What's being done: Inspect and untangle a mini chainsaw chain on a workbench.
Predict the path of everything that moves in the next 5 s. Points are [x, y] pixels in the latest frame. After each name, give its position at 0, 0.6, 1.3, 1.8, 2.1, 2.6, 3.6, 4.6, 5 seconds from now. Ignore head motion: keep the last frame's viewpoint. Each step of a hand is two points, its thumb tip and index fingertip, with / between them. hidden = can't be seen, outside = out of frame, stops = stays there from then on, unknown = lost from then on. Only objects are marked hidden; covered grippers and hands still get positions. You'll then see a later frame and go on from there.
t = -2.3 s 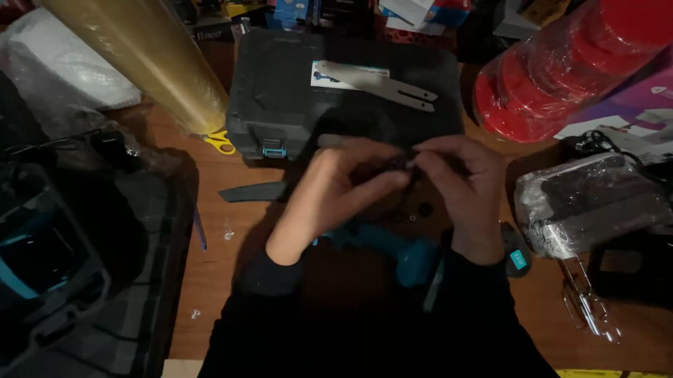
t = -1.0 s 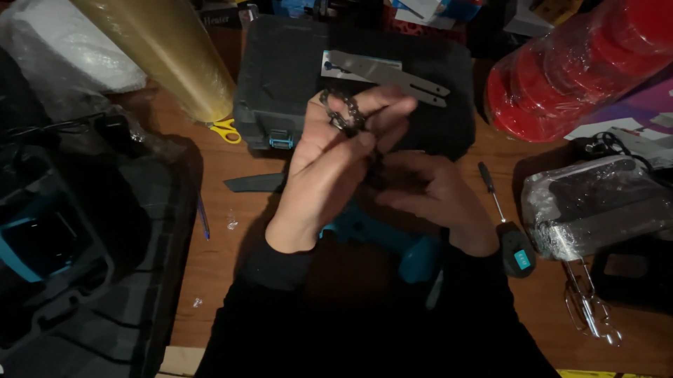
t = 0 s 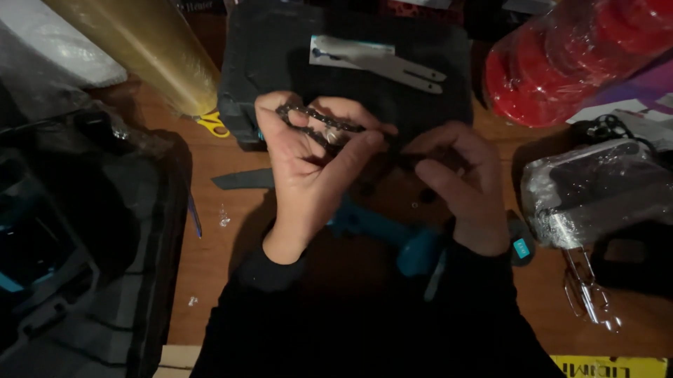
dark metal chainsaw chain: [347, 131] [354, 142] [377, 148] [373, 147] [374, 145] [371, 141] [357, 127] [349, 123] [351, 124]
left hand: [369, 134]/[310, 114] [366, 134]/[312, 120] [371, 130]/[331, 108] [355, 123]/[329, 115] [358, 130]/[328, 112] [352, 120]/[321, 116] [356, 116]/[321, 105] [337, 112]/[298, 106] [340, 112]/[302, 111]
right hand: [424, 165]/[420, 152] [411, 196]/[412, 159] [426, 204]/[424, 169] [411, 198]/[419, 158] [428, 198]/[423, 162] [422, 197]/[422, 149] [420, 157]/[421, 159] [422, 144]/[420, 152] [415, 149]/[420, 156]

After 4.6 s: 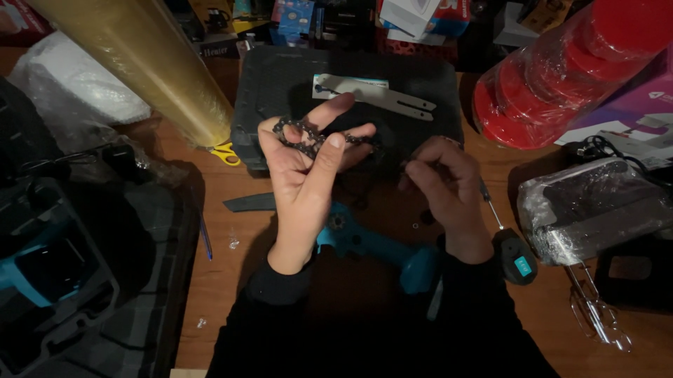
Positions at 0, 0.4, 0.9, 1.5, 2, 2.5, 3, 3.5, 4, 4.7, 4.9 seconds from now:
dark metal chainsaw chain: [347, 147] [349, 148] [350, 151] [350, 152] [350, 144] [343, 148] [341, 153] [339, 148] [338, 142] [327, 150] [338, 155]
left hand: [335, 137]/[302, 133] [337, 137]/[305, 137] [347, 139]/[313, 134] [352, 142]/[319, 132] [336, 137]/[301, 131] [340, 140]/[307, 132] [342, 142]/[309, 129] [338, 142]/[304, 132] [313, 134]/[280, 128] [331, 140]/[299, 136] [340, 147]/[309, 136]
right hand: [414, 164]/[413, 171] [409, 169]/[414, 175] [405, 171]/[403, 172] [401, 167]/[402, 169] [434, 147]/[425, 152] [422, 166]/[421, 161] [396, 191]/[391, 166] [417, 156]/[417, 163] [444, 141]/[436, 140] [394, 183]/[383, 166] [389, 184]/[386, 172]

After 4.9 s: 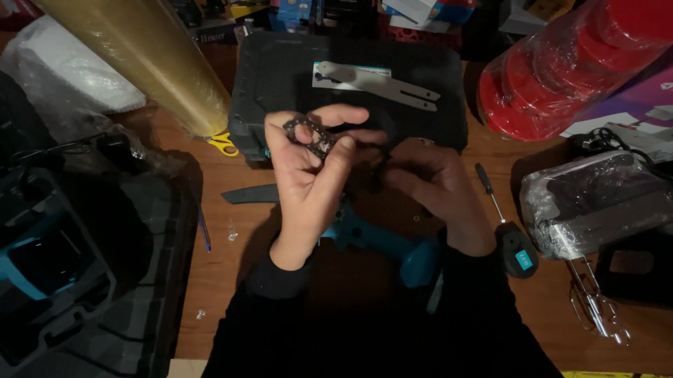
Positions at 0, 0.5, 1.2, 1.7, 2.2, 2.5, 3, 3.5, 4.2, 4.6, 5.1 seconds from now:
dark metal chainsaw chain: [342, 148] [331, 141] [320, 130] [339, 147] [362, 155] [369, 162] [397, 187] [360, 163] [344, 151] [345, 153] [323, 141]
left hand: [345, 140]/[313, 127] [323, 129]/[288, 122] [298, 116]/[260, 106] [339, 133]/[303, 128] [369, 150]/[338, 132] [383, 161]/[353, 141] [405, 186]/[390, 160] [350, 150]/[322, 130] [347, 137]/[312, 129] [345, 139]/[309, 126] [314, 132]/[276, 117]
right hand: [393, 178]/[390, 166] [405, 166]/[403, 162] [390, 177]/[388, 168] [385, 189]/[382, 165] [394, 196]/[381, 190] [395, 211]/[382, 163] [411, 228]/[392, 197] [407, 203]/[387, 191] [387, 195]/[384, 160] [378, 197]/[374, 181] [387, 179]/[385, 171]

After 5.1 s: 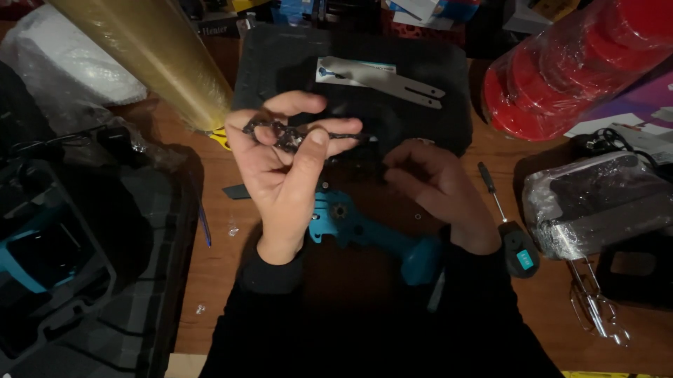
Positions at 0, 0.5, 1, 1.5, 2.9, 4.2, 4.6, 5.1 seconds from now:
dark metal chainsaw chain: [326, 140] [345, 154] [420, 153] [439, 144] [451, 156] [425, 151] [417, 132] [403, 118]
left hand: [318, 131]/[279, 115] [316, 146]/[291, 148] [355, 181]/[341, 179] [337, 160]/[339, 149] [352, 197]/[344, 189] [413, 168]/[416, 151] [400, 145]/[404, 137] [391, 132]/[396, 122]
right hand: [390, 178]/[388, 170] [429, 160]/[422, 148] [512, 129]/[498, 133] [535, 125]/[525, 130] [546, 129]/[551, 119] [443, 139]/[441, 120] [441, 143]/[461, 111] [392, 163]/[418, 138]

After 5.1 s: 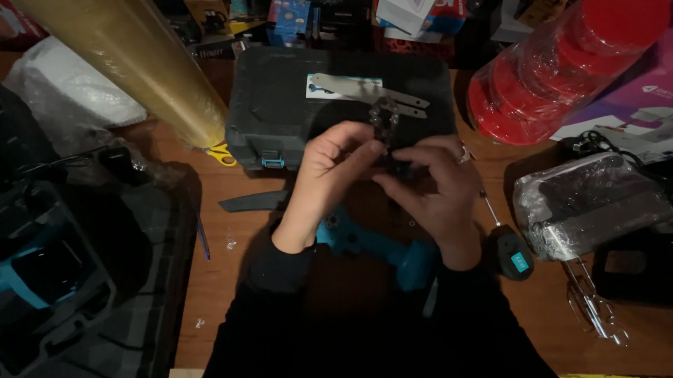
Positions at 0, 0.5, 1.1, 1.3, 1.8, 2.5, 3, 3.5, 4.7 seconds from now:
dark metal chainsaw chain: [386, 134] [396, 139] [391, 143] [393, 141] [375, 139] [366, 140] [367, 140] [376, 141] [393, 143]
left hand: [375, 147]/[380, 138] [386, 152]/[384, 142] [388, 159]/[381, 145] [387, 158]/[381, 144] [344, 128]/[347, 120] [324, 119]/[328, 116] [323, 121]/[331, 111] [326, 124]/[334, 113] [337, 138]/[328, 103]
right hand: [378, 177]/[401, 153] [390, 166]/[407, 154] [395, 169]/[409, 158] [395, 168]/[410, 158] [422, 148]/[427, 144] [422, 145]/[426, 142] [430, 139]/[436, 134] [437, 128]/[439, 116] [478, 121]/[484, 122]

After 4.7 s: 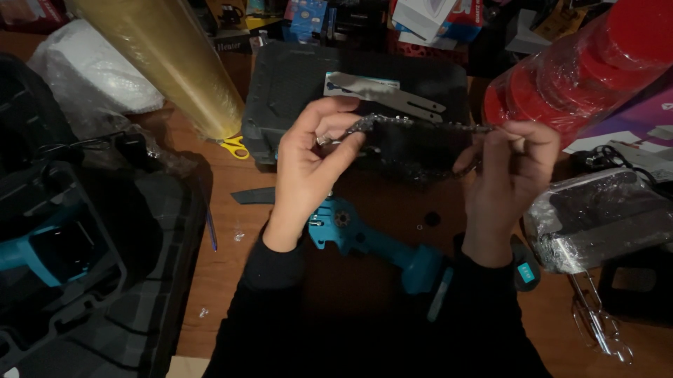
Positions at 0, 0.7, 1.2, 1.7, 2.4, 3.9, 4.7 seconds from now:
dark metal chainsaw chain: [415, 145] [410, 143] [409, 146] [420, 158] [403, 155] [383, 171] [425, 194]
left hand: [360, 137]/[355, 102] [363, 136]/[347, 106] [372, 138]/[367, 113] [409, 159]/[409, 115] [388, 147]/[383, 131] [369, 146]/[378, 133] [408, 201]/[426, 169]
right hand: [501, 129]/[507, 130] [478, 127]/[484, 118] [464, 135]/[472, 122] [428, 166]/[434, 155] [421, 170]/[426, 149] [407, 173]/[412, 159] [425, 173]/[421, 153]

